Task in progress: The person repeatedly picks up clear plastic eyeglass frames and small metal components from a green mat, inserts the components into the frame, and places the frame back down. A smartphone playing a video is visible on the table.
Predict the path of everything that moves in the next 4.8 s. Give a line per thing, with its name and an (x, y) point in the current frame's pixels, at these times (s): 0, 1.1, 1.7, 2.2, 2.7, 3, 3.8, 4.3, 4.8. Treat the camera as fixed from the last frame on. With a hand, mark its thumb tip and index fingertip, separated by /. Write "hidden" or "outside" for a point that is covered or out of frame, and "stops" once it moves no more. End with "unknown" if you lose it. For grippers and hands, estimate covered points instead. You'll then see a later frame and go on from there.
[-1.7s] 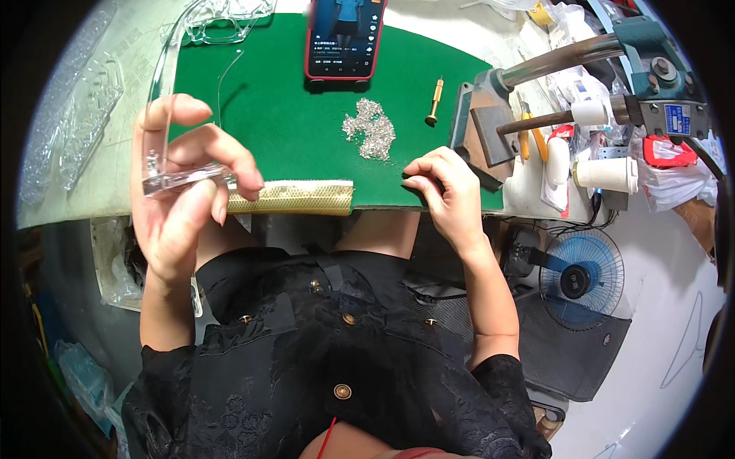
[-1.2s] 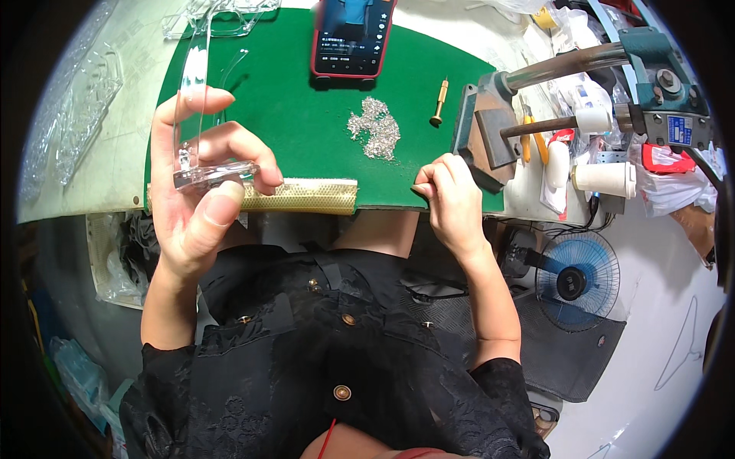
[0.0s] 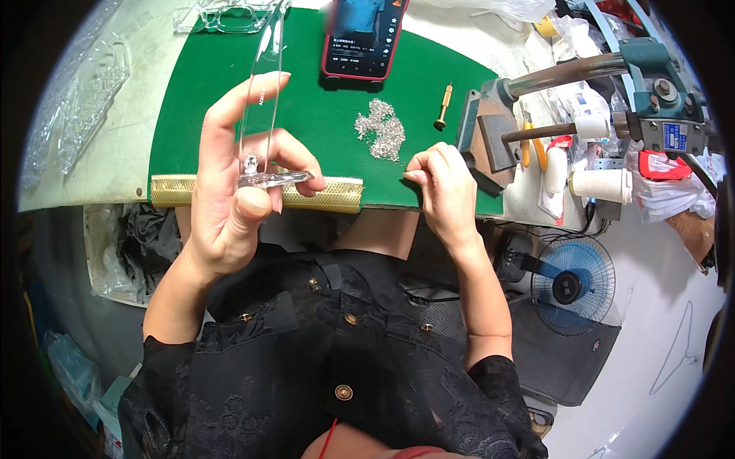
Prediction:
clear plastic eyeglass frame: (266, 155) (449, 199) (443, 196) (442, 194) (443, 191) (443, 190) (450, 180) (461, 189) (456, 190)
left hand: (253, 204)/(264, 73) (463, 246)/(468, 143) (450, 240)/(465, 152) (461, 243)/(463, 148) (461, 240)/(460, 145) (463, 238)/(461, 145) (474, 238)/(466, 130) (481, 242)/(470, 141) (480, 240)/(470, 139)
right hand: (409, 171)/(418, 169) (467, 203)/(477, 188) (460, 209)/(471, 191) (458, 202)/(471, 187) (458, 193)/(472, 184) (457, 196)/(469, 190) (456, 189)/(492, 176) (467, 194)/(486, 188) (464, 194)/(484, 188)

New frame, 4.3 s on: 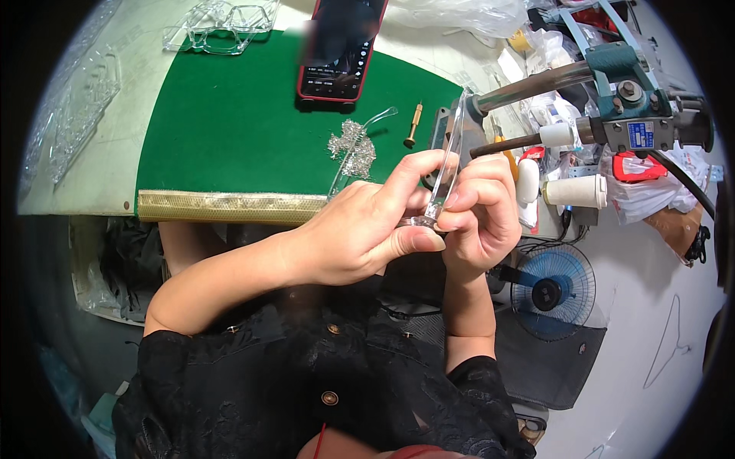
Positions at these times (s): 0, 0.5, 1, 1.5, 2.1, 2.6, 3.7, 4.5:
clear plastic eyeglass frame: (425, 202) (420, 203) (427, 201) (454, 165) (528, 145) (528, 127) (56, 221) (58, 163)
left hand: (443, 250)/(435, 157) (442, 249)/(435, 155) (447, 249)/(440, 155) (467, 219)/(470, 139) (511, 170)/(496, 160) (523, 160)/(511, 153) (54, 237)/(68, 224) (63, 168)/(59, 146)
right hand: (430, 207)/(449, 200) (427, 207)/(446, 200) (430, 209)/(452, 199) (471, 197)/(465, 169) (557, 156)/(552, 153) (669, 197)/(671, 172) (435, 177)/(444, 167) (436, 178)/(440, 169)

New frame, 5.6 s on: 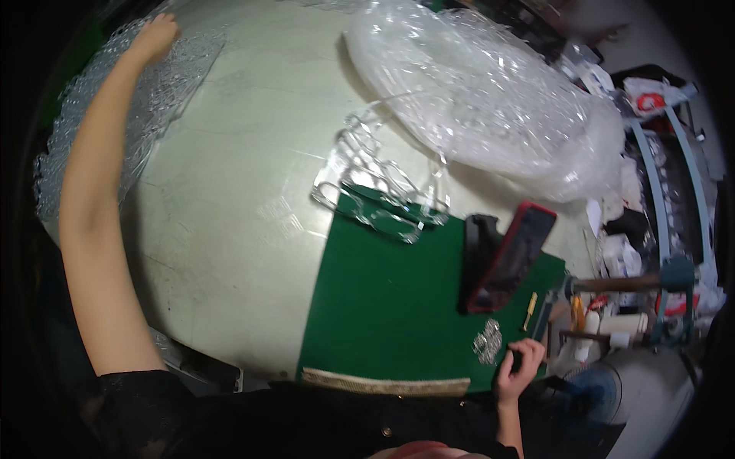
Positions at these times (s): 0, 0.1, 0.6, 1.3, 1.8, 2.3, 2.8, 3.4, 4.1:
bunch of clear eyeglass frames: hidden hidden hidden hidden (536, 107) (420, 126) (473, 342) stops
clear plastic eyeglass frame: hidden hidden hidden hidden hidden hidden hidden (353, 213) (291, 111)
left hand: (162, 43)/(183, 27) (237, 43)/(261, 14) (360, 240)/(381, 196) (493, 128)/(514, 123) (504, 108)/(517, 110) (424, 68)/(436, 65) (358, 131)/(372, 75) (371, 237)/(342, 164) (350, 55)/(336, 63)

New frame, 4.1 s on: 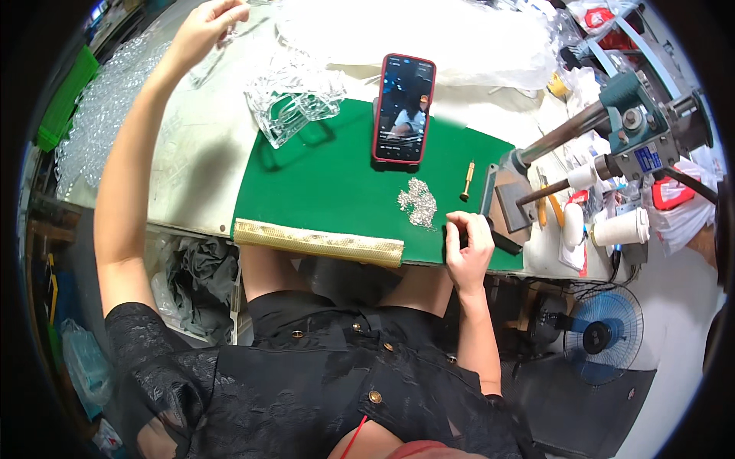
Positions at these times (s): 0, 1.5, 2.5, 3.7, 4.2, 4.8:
clear plastic eyeglass frame: (224, 44) (346, 227) (364, 234) (380, 241) (385, 240) (396, 229)
left hand: (245, 10)/(245, 18) (373, 267)/(369, 200) (389, 270)/(386, 215) (393, 282)/(396, 211) (399, 284)/(402, 215) (416, 263)/(411, 195)
right hand: (455, 225)/(455, 219) (448, 235)/(446, 230) (451, 237)/(451, 232) (444, 238)/(452, 237) stops

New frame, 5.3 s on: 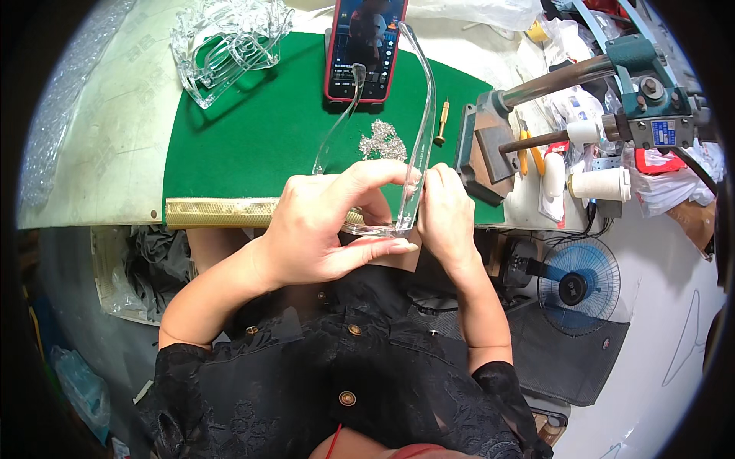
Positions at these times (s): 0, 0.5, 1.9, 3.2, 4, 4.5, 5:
clear plastic eyeglass frame: (379, 201) (366, 193) (435, 217) (436, 214) (544, 155) (569, 139) (565, 127)
black hand press lever: (698, 170) (698, 170) (698, 170) (698, 170) (698, 170) (698, 170) (713, 192)
left hand: (391, 247)/(400, 169) (386, 235)/(381, 153) (446, 261)/(460, 178) (446, 255)/(460, 172) (530, 177)/(538, 162) (550, 160)/(556, 154) (553, 156)/(556, 150)
right hand: (416, 188)/(423, 186) (422, 187)/(428, 188) (455, 232)/(471, 217) (461, 224)/(477, 215) (576, 168)/(566, 143) (586, 150)/(580, 145) unknown

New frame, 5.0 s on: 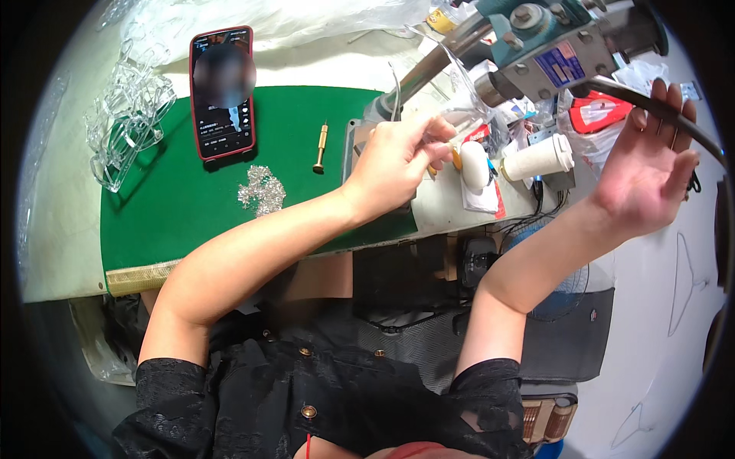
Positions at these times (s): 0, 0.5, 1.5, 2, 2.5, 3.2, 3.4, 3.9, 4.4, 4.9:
clear plastic eyeglass frame: (450, 109) (410, 134) (119, 263) (109, 268) (144, 267) (158, 263) (203, 259) (287, 257) stops
black hand press lever: (660, 109) (629, 98) stops
left hand: (443, 146)/(447, 138) (361, 172)/(395, 130) (113, 253)/(119, 206) (103, 302)/(134, 212) (127, 302)/(154, 208) (159, 309)/(151, 194) (232, 320)/(210, 200) (315, 304)/(297, 200) stops
right hand: (693, 170)/(684, 119) (616, 152)/(624, 130) (309, 224)/(308, 216) (313, 222)/(306, 217) (309, 224)/(310, 216) (305, 218)/(312, 217) (311, 212)/(317, 214) (293, 259)/(305, 246) (285, 264)/(303, 245) (282, 261)/(305, 240)

